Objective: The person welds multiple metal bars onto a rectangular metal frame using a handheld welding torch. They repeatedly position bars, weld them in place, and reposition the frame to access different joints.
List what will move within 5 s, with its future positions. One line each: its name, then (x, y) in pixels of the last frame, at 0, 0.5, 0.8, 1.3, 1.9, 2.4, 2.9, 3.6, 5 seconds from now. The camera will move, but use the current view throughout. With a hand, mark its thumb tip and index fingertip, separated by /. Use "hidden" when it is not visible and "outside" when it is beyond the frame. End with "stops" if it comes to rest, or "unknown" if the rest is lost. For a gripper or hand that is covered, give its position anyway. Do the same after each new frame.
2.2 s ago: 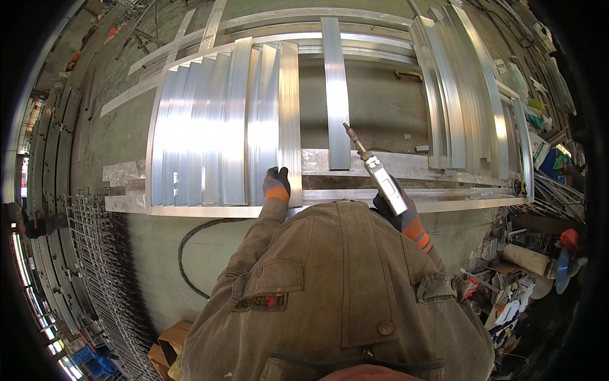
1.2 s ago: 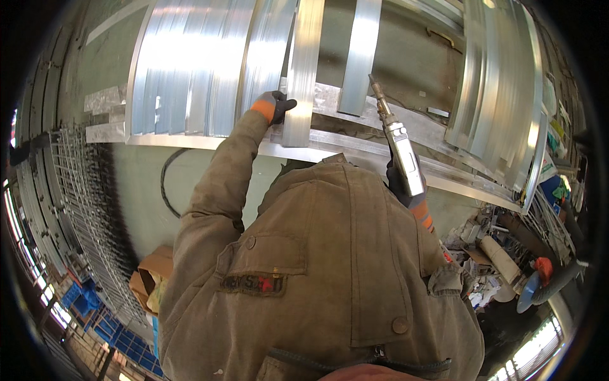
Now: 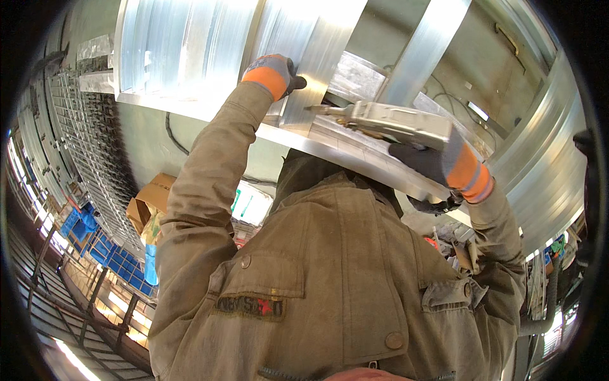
handheld welding torch: (395, 124) (350, 124) (348, 124) (346, 125) (349, 126) (355, 126) (358, 126) (358, 128) hidden
left hand: (302, 83)/(286, 81) (304, 84)/(286, 80) (306, 83)/(285, 79) (305, 84)/(288, 76) (304, 82)/(287, 77) (302, 83)/(287, 77) (302, 81)/(287, 75) (302, 82)/(286, 76) (313, 85)/(302, 81)
right hand: (398, 151)/(391, 129) (353, 145)/(346, 129) (353, 144)/(348, 129) (350, 146)/(342, 132) (360, 140)/(346, 132) (377, 145)/(366, 132) (377, 146)/(366, 131) (369, 147)/(353, 128) (354, 152)/(340, 132)

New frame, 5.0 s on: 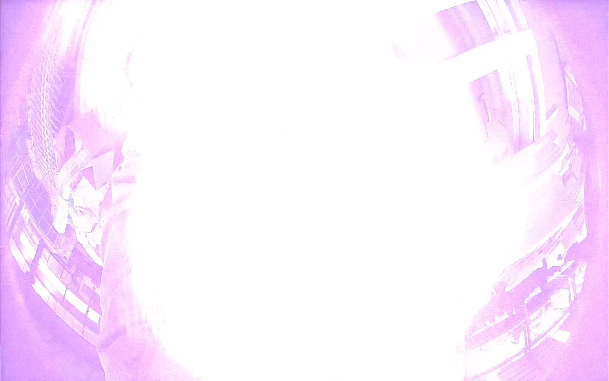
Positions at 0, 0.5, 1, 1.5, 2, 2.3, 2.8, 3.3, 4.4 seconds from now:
handheld welding torch: hidden (340, 119) (343, 121) (346, 122) (349, 124) (351, 127) (349, 129) (348, 129) (341, 118)
left hand: (322, 65)/(308, 57) (308, 59)/(298, 46) (309, 54)/(301, 42) (310, 58)/(299, 42) (309, 58)/(299, 42) (311, 56)/(301, 42) (310, 56)/(300, 40) (310, 56)/(304, 43) (313, 53)/(300, 40)
right hand: (333, 144)/(327, 120) (336, 143)/(329, 121) (342, 145)/(331, 121) (343, 148)/(335, 122) (346, 148)/(341, 126) (346, 150)/(342, 130) (346, 155)/(345, 134) (346, 152)/(343, 134) (332, 140)/(330, 119)

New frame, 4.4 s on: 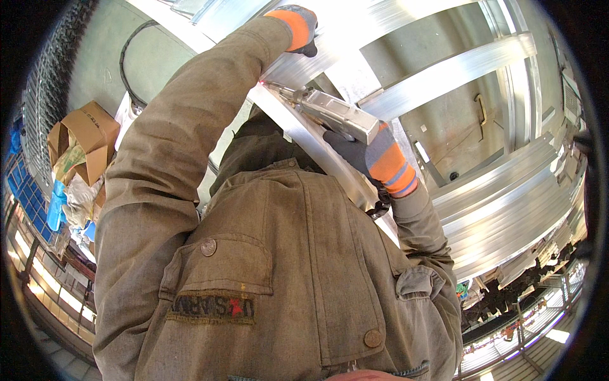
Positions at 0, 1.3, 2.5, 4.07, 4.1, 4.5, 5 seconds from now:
handheld welding torch: (339, 114) (344, 119) (400, 236) (400, 230) (400, 230) (409, 238) (438, 253)
aluminium slat: (357, 31) (358, 33) (365, 45) stops
aluminium slat: (451, 72) (451, 72) (479, 61) (421, 60) (420, 59) (415, 49) (394, 70)
left hand: (311, 49)/(298, 35) (308, 54)/(290, 36) (395, 94)/(392, 64) (336, 77)/(327, 61) (336, 76)/(327, 61) (334, 74)/(323, 58) (338, 88)/(327, 68)
right hand: (330, 136)/(328, 115) (335, 142)/(333, 120) (383, 237)/(401, 233) (383, 235)/(401, 228) (383, 235)/(402, 228) (395, 243)/(409, 237) (420, 264)/(425, 255)

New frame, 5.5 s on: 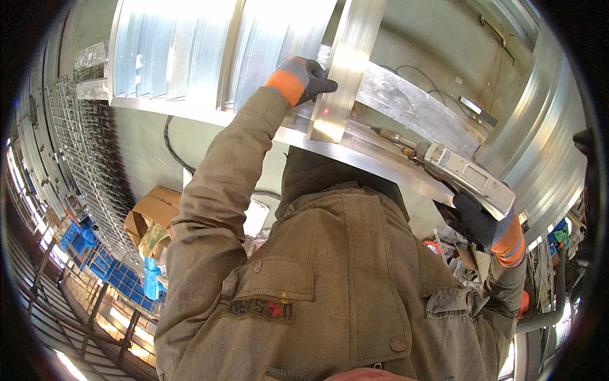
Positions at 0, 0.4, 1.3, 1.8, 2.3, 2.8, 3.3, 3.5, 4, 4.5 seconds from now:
handheld welding torch: (461, 175) (449, 167) (444, 158) (397, 121) (371, 119) (364, 121) (363, 123) (364, 123) (366, 123) (370, 122)
aluminium slat: (349, 55) (346, 57) (335, 59) stops
left hand: (337, 88)/(319, 84) (331, 86)/(316, 82) (319, 80)/(306, 79) (316, 82)/(301, 82) (320, 83)/(301, 82) (320, 81)/(303, 83) stops
right hand: (460, 206)/(461, 187) (446, 192)/(444, 173) (444, 182)/(443, 164) (402, 148)/(395, 130) (377, 143)/(367, 123) (372, 140)/(363, 124) (373, 144)/(362, 128) (374, 145)/(361, 129) (380, 139)/(364, 128) (387, 137)/(373, 123)

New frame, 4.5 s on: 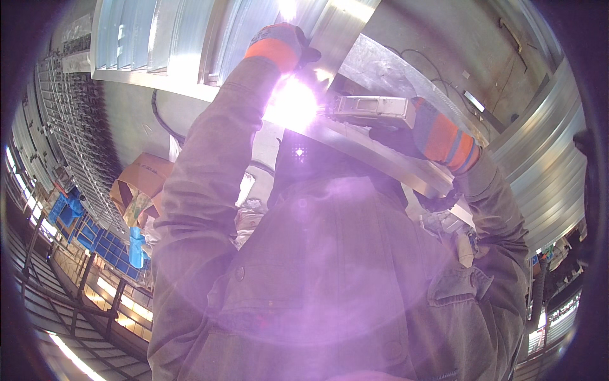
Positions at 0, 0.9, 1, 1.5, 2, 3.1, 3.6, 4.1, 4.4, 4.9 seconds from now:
handheld welding torch: (370, 110) (379, 112) (382, 112) (409, 145) (371, 116) (363, 111) (367, 110) stops
aluminium slat: (337, 36) (340, 31) (342, 31) (345, 22) stops
left hand: (313, 56)/(298, 52) (316, 56)/(295, 52) (317, 57)/(297, 54) (276, 42)/(273, 38) (202, 92)/(227, 81) unknown
right hand: (387, 129)/(373, 112) (398, 131)/(386, 112) (399, 133)/(387, 113) (407, 174)/(401, 147) (374, 147)/(365, 121) (364, 137)/(354, 112) unknown

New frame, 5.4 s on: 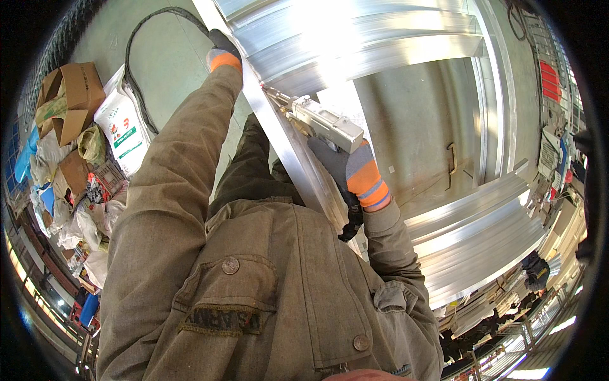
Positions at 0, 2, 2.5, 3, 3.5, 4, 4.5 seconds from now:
handheld welding torch: (324, 123) hidden hidden (370, 183) (359, 311) (349, 359) outside

